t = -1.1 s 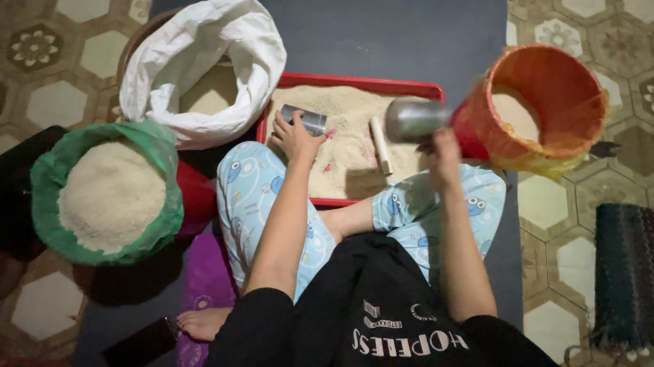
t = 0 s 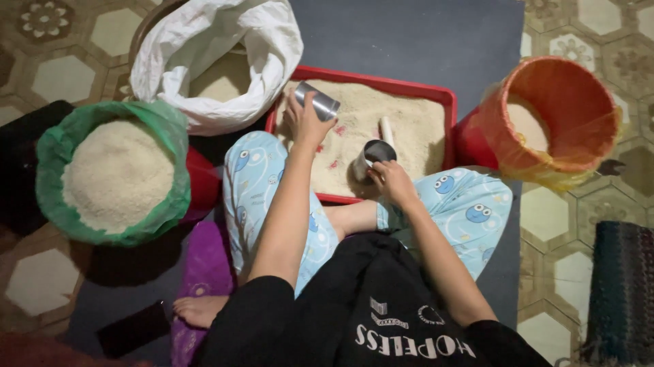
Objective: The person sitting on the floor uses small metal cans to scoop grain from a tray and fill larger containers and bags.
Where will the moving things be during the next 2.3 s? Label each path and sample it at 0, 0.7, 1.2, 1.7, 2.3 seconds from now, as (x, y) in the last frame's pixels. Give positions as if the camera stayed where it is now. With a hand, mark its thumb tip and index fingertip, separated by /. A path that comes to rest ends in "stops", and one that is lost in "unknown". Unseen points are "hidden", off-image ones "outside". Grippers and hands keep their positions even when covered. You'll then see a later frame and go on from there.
straight-sided metal can: (317, 102) (311, 113) (311, 113) (319, 111) (395, 90)
small steel cup: (375, 160) (404, 131) (419, 127) stops
left hand: (336, 121)/(315, 93) (72, 179)/(35, 186) (76, 175)/(37, 183) (79, 178)/(42, 182) (77, 180)/(44, 188)
right hand: (369, 174)/(374, 173) (400, 148)/(401, 149) (344, 127)/(354, 117) (344, 122)/(337, 123) (390, 108)/(389, 106)

